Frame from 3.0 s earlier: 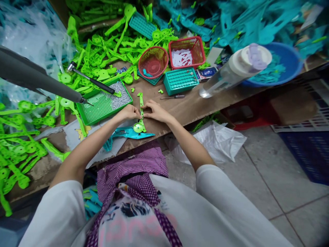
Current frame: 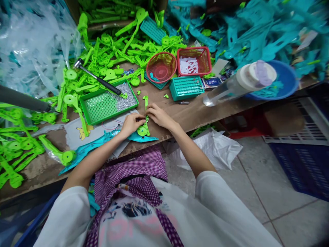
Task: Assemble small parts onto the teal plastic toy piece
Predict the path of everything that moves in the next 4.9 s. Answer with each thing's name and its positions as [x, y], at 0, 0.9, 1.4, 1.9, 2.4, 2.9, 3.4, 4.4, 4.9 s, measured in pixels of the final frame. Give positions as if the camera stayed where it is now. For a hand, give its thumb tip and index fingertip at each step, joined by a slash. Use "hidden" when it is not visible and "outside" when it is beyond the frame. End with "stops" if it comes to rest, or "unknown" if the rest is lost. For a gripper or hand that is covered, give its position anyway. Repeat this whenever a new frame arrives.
left hand: [145, 121]/[146, 119] [144, 122]/[140, 116] [144, 121]/[147, 119] [143, 122]/[148, 121] [143, 122]/[147, 123] [143, 122]/[148, 123] [144, 122]/[148, 123] [143, 122]/[146, 120] [143, 126]/[143, 127]
right hand: [148, 114]/[144, 116] [149, 116]/[146, 119] [149, 115]/[147, 115] [147, 110]/[147, 110] [148, 112]/[147, 109] [147, 111]/[148, 109] [147, 111]/[145, 109] [148, 117]/[145, 113] [149, 119]/[146, 115]

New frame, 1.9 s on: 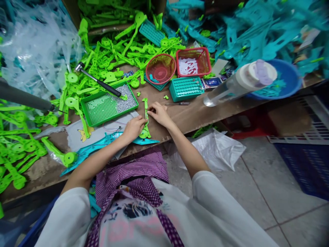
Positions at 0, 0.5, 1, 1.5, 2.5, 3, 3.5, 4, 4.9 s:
left hand: [143, 123]/[147, 122] [143, 123]/[147, 124] [143, 123]/[147, 124] [144, 124]/[148, 124] [143, 123]/[146, 121] [143, 127]/[143, 128] [135, 137]/[143, 132] [137, 134]/[141, 132] [132, 136]/[139, 135]
right hand: [147, 112]/[146, 111] [147, 113]/[146, 110] [147, 112]/[147, 110] [147, 112]/[145, 110] [148, 118]/[144, 114] [149, 120]/[146, 116] [145, 121]/[145, 115] [145, 124]/[145, 115] [143, 126]/[146, 117]

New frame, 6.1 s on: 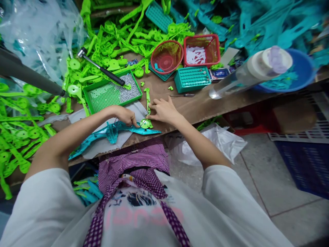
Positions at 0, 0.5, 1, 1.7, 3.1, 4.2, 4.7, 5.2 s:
right hand: [146, 116]/[149, 108] [146, 115]/[149, 109] [146, 115]/[149, 108] [147, 116]/[148, 107] [137, 126]/[135, 126] [143, 128]/[140, 126] [154, 112]/[151, 109] [153, 110]/[148, 106]

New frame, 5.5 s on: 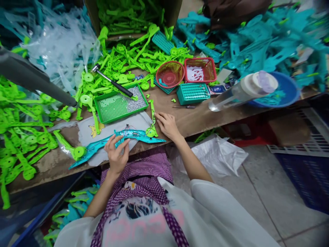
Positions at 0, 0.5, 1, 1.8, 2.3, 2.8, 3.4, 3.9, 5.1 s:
translucent plastic cover piece: hidden hidden hidden hidden [165, 122] [176, 115] [172, 113] [164, 113] [158, 116]
left hand: [126, 143]/[129, 140] [110, 107]/[111, 95] [73, 129]/[75, 123] unknown
right hand: [158, 120]/[153, 114] [157, 121]/[153, 116] [161, 120]/[158, 113] [109, 144]/[114, 156] [165, 126]/[163, 130] [173, 118]/[167, 117] [169, 116]/[168, 114] [162, 114]/[162, 110] [157, 121]/[157, 109]

